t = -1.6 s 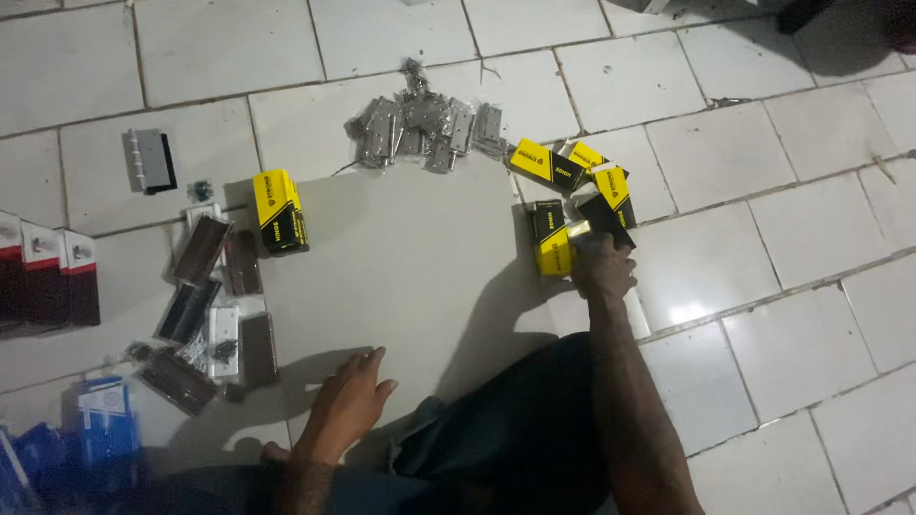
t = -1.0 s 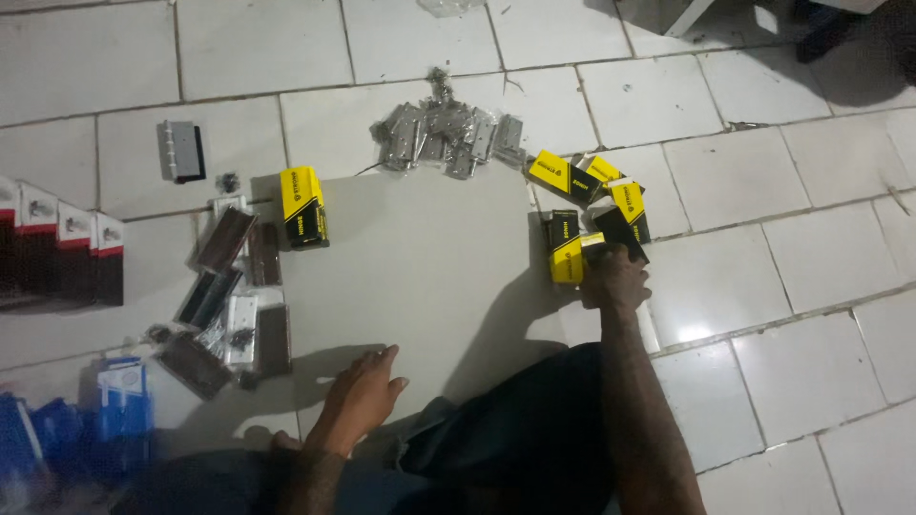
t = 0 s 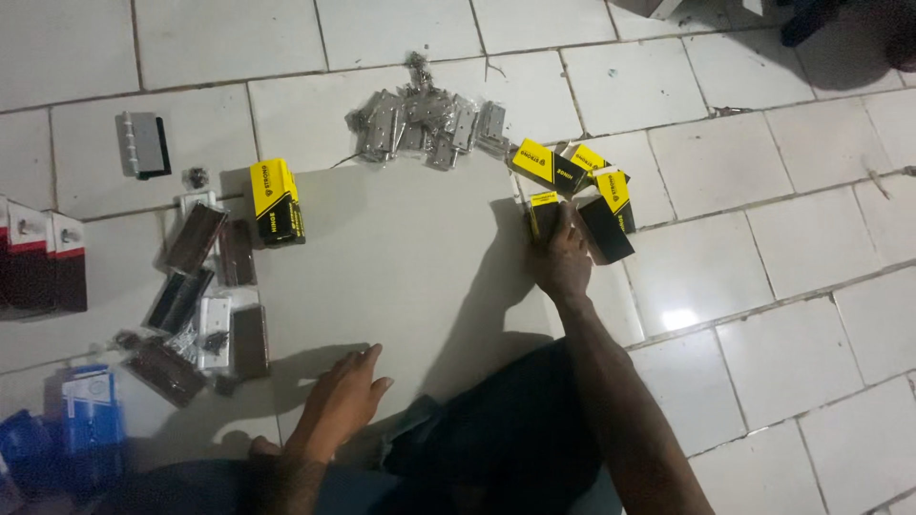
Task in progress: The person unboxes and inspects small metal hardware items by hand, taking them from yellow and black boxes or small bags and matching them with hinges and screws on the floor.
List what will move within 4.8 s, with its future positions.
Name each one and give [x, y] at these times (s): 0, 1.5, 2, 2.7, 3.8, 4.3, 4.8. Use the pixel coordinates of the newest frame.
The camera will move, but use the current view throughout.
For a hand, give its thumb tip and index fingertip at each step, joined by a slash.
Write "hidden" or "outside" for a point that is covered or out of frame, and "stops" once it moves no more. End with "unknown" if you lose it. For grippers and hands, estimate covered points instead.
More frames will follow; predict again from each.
silver hinge in clear bag: hidden [421, 247] [395, 312] [396, 322] [385, 301] [398, 306] [397, 300]
silver hinge in clear bag: [444, 150] [444, 150] [444, 150] [444, 150] [482, 204] [402, 292] [397, 294]
left hand: [389, 378]/[378, 347] [376, 293]/[365, 273] [384, 284]/[385, 280] [380, 289]/[383, 301] [380, 294]/[369, 282] [377, 300]/[369, 285] [382, 316]/[376, 290]
right hand: [531, 247]/[567, 199] [435, 264]/[427, 257] [394, 280]/[396, 280] [403, 281]/[403, 295] [467, 204]/[467, 202] [394, 279]/[403, 256] [399, 297]/[409, 272]

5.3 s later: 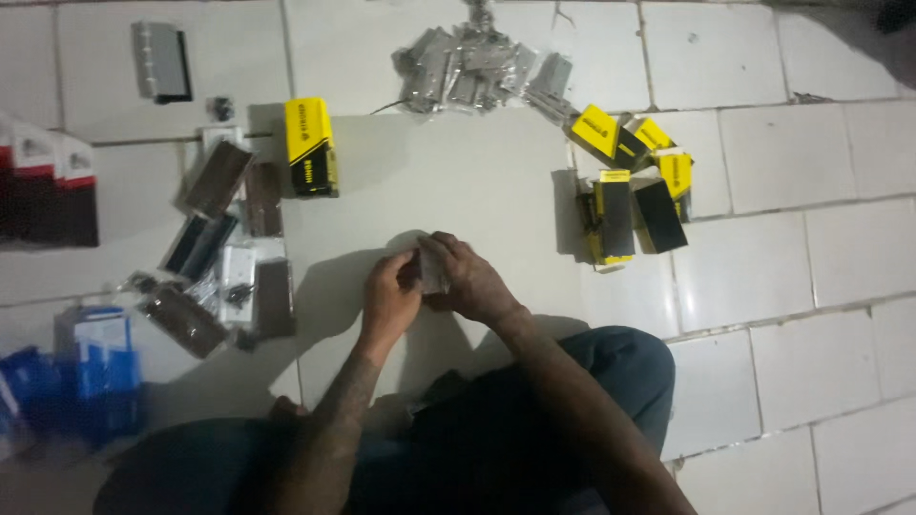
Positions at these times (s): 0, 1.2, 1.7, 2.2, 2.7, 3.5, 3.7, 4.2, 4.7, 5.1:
yellow and black hinge box: [615, 215] [584, 189] [408, 252] [401, 259] [397, 251] [384, 250] [376, 250] [375, 256] stops
silver hinge in clear bag: [431, 267] [447, 232] [439, 216] [439, 216] [439, 216] [439, 216] [443, 227] [445, 225] [429, 249] [427, 259]
silver hinge in clear bag: [432, 263] [449, 232] [439, 214] [439, 214] [439, 214] [439, 214] [444, 225] [445, 223] [429, 247] [427, 257]
left hand: [414, 275]/[408, 251] [451, 257]/[437, 217] [421, 264]/[422, 213] [415, 267]/[415, 221] [414, 267]/[398, 217] [415, 261]/[390, 221] [404, 257]/[383, 219] [401, 268]/[389, 228] [399, 272]/[395, 230] [401, 280]/[401, 240]
right hand: [424, 302]/[418, 240] [539, 219]/[590, 156] [425, 277]/[419, 234] [431, 259]/[432, 250] [414, 260]/[416, 229] [419, 250]/[424, 241] [427, 256]/[445, 214] [450, 248]/[450, 221] [435, 266]/[425, 241] [441, 269]/[423, 242]

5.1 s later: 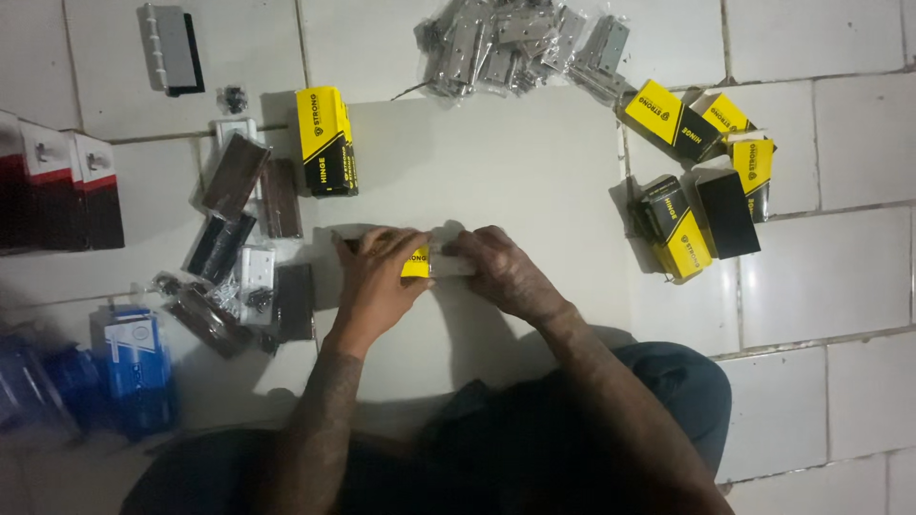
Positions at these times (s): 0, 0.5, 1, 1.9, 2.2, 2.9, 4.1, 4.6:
yellow and black hinge box: [396, 259] [401, 261] [400, 259] [406, 258] [408, 260] stops
silver hinge in clear bag: [452, 262] [455, 269] [453, 265] [454, 262] [456, 264] [458, 265] [458, 258] [464, 247]
silver hinge in clear bag: [452, 260] [455, 268] [453, 263] [454, 261] [457, 262] [459, 262] [459, 255] [464, 244]
left hand: [425, 283]/[425, 240] [425, 288]/[422, 237] [417, 279]/[422, 241] [419, 278]/[433, 246] [424, 281]/[436, 248] [426, 279]/[427, 228] [429, 279]/[440, 249] [422, 281]/[440, 252]
right hand: [468, 272]/[448, 243] [477, 269]/[455, 247] [469, 267]/[453, 249] [463, 270]/[452, 256] [461, 276]/[447, 252] [465, 271]/[453, 223] [441, 276]/[449, 240] [453, 258]/[463, 235]

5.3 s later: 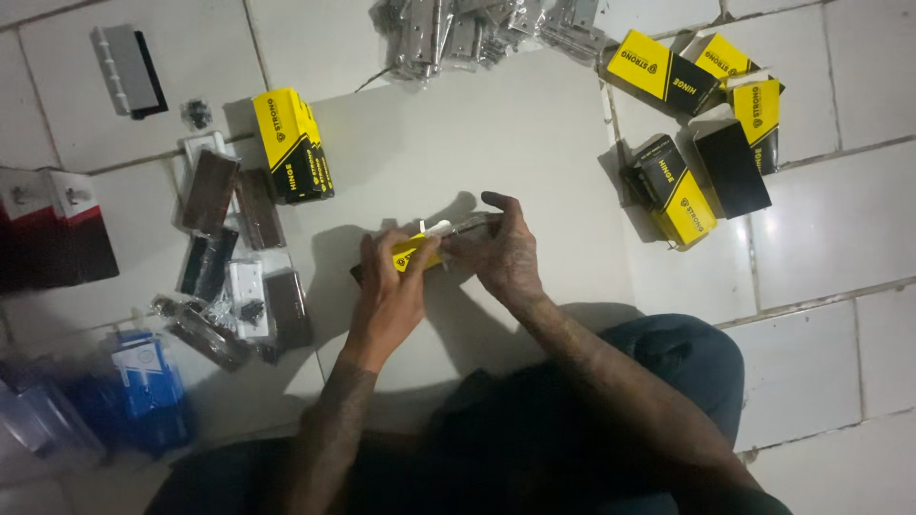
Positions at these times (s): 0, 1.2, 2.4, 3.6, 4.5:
yellow and black hinge box: [404, 256] [420, 271] [407, 258] [413, 253] [415, 251]
silver hinge in clear bag: [465, 229] [429, 234] hidden hidden hidden
silver hinge in clear bag: [465, 225] [429, 232] hidden hidden hidden
small bag of screws: hidden hidden hidden [512, 48] [514, 136]
left hand: [409, 272]/[433, 241] [433, 278]/[418, 234] [432, 276]/[411, 227] [428, 274]/[416, 223] [424, 272]/[410, 217]
right hand: [441, 242]/[486, 193] [423, 246]/[418, 213] [431, 260]/[427, 244] [523, 88]/[511, 52] [506, 149]/[508, 140]

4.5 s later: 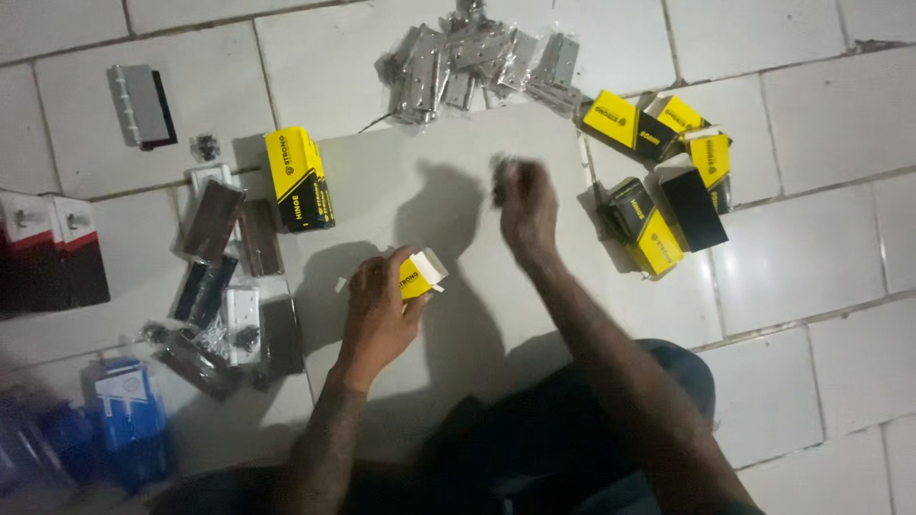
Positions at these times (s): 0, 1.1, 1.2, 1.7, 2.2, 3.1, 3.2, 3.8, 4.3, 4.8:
small bag of screws: [504, 175] [436, 264] hidden hidden hidden hidden hidden hidden hidden hidden
right hand: [497, 186]/[498, 178] [428, 277]/[435, 269] [426, 278]/[431, 272] [433, 287]/[429, 270] [422, 282]/[418, 273] [428, 269]/[434, 265] [432, 272]/[438, 267] [432, 280]/[434, 271] [432, 291]/[422, 278] [413, 293]/[405, 258]

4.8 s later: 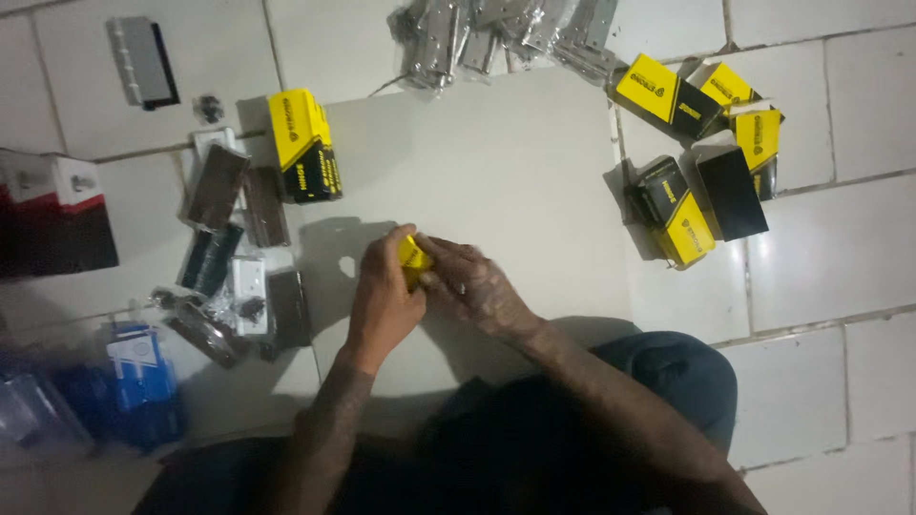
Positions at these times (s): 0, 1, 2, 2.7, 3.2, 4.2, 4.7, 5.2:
yellow and black hinge box: [412, 257] [419, 253] [291, 110] [299, 128] [301, 144] stops
yellow and black hinge box: [676, 210] [676, 210] [676, 210] [676, 210] [673, 196] [450, 382] [445, 383] [459, 383]
left hand: [419, 288]/[415, 227] [438, 271]/[394, 228] [315, 133]/[270, 121] [318, 196]/[271, 178] [438, 354]/[426, 305] [470, 382]/[467, 351] [464, 396]/[434, 327] [467, 383]/[434, 319]
right hand: [424, 276]/[416, 238] [481, 211]/[459, 193] [448, 260]/[440, 207] [450, 259]/[444, 218] [653, 241]/[692, 192] [460, 417]/[450, 407] [457, 396]/[448, 375] [453, 384]/[460, 382]

